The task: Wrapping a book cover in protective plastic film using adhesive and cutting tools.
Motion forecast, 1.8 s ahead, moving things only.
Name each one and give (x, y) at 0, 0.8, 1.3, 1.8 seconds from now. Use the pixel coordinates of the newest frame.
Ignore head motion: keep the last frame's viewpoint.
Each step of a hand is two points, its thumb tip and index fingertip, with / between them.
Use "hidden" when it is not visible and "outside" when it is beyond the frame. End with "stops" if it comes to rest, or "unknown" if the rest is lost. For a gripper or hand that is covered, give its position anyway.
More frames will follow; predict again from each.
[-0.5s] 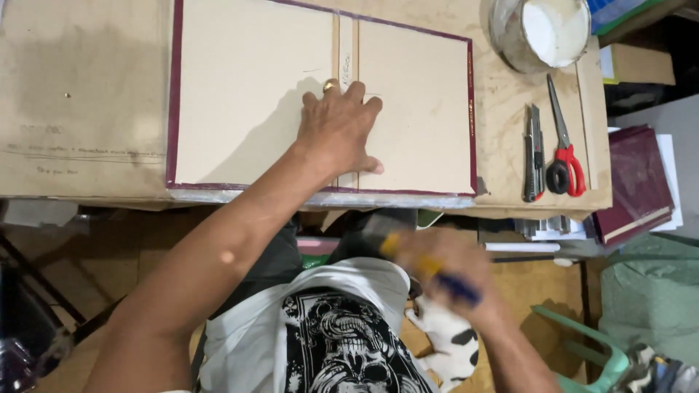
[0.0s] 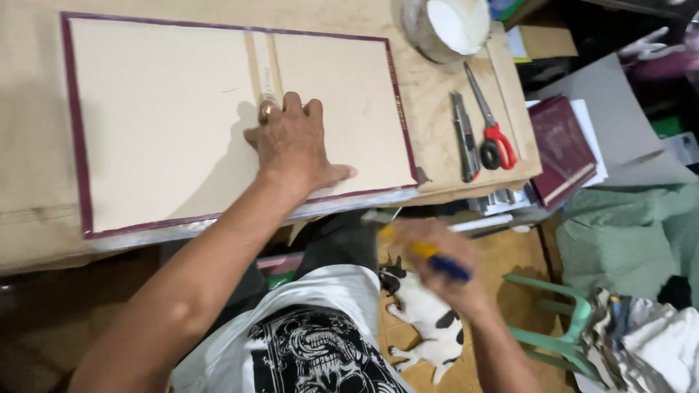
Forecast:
paintbrush with yellow and blue handle: (415, 246) (398, 264) (389, 214) (511, 128)
left hand: (344, 174)/(308, 117) (368, 178)/(321, 107) (346, 167)/(318, 103) (323, 216)/(320, 175)
right hand: (404, 261)/(398, 252) (399, 266)/(391, 255) (371, 231)/(372, 227) (511, 121)/(500, 119)

